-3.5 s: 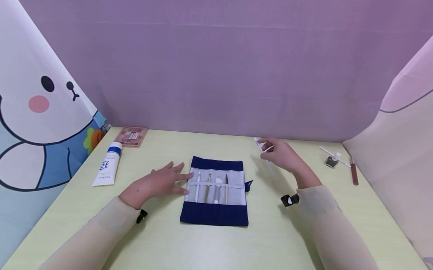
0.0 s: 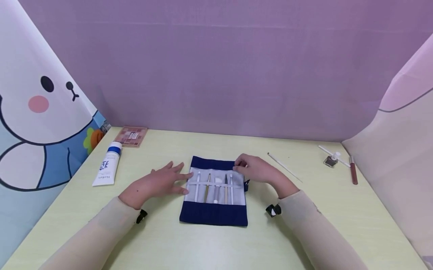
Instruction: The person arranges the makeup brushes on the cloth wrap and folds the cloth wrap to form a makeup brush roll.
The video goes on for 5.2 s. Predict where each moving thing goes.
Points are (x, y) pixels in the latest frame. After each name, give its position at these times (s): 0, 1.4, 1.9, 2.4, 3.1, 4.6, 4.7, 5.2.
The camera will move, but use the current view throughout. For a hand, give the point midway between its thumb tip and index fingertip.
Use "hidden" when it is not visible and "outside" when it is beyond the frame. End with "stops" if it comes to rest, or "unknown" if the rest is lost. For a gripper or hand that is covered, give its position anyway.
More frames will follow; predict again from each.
thin white makeup brush with dark tip: (285, 167) (285, 167) (283, 167) (282, 166) (273, 161) (238, 160) (238, 161) (237, 168)
right hand: (234, 168) (277, 149) (275, 158) (274, 159) (268, 157) (238, 145) (236, 147) (234, 155)

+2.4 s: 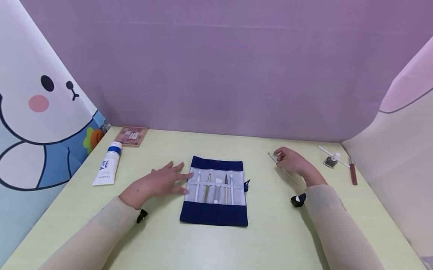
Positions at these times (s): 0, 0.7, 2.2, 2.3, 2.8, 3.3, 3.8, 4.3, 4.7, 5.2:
thin white makeup brush with dark tip: (283, 167) (273, 161) (239, 160) (239, 161) (238, 168) (238, 181) (238, 189) stops
right hand: (274, 159) (269, 157) (238, 146) (237, 147) (235, 155) (234, 168) (236, 178) (239, 163) (242, 159) (241, 160)

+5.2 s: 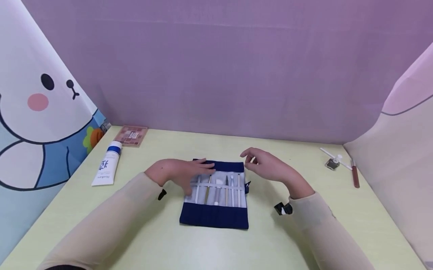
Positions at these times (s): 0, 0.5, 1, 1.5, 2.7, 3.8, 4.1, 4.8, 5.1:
navy cloth brush wrap with gray lining: (216, 194) (215, 192) (218, 188) (219, 184) (220, 177) stops
white makeup brush: (233, 191) (233, 191) (232, 183) (231, 174) (228, 169) (222, 162) stops
thin white makeup brush with dark tip: (239, 191) (239, 191) (238, 181) (234, 168) (232, 165) (223, 157) stops
left hand: (201, 183) (201, 182) (200, 182) (201, 181) (200, 183) (193, 194) stops
right hand: (242, 161) (244, 163) (244, 162) (232, 174) (212, 207) (237, 196) (239, 195) (240, 191) (240, 190)

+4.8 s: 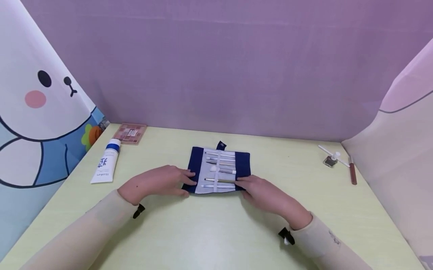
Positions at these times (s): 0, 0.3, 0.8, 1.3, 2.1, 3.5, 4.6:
navy cloth brush wrap with gray lining: (218, 172) (219, 171) (219, 170) (221, 169) (220, 169) (220, 169) (218, 183)
left hand: (190, 191) (189, 191) (193, 180) (196, 166) (197, 167) (200, 177) (202, 185)
right hand: (238, 188) (239, 187) (239, 179) (241, 172) (239, 171) (234, 179) (233, 189)

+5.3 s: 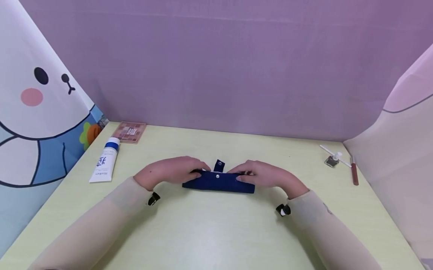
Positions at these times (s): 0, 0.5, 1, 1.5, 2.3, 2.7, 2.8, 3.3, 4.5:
left hand: (204, 174) (204, 171) (203, 171) (205, 171) (214, 171) (212, 173) (212, 174) (212, 177) unknown
right hand: (231, 177) (232, 174) (232, 173) (231, 168) (227, 172) (226, 175) stops

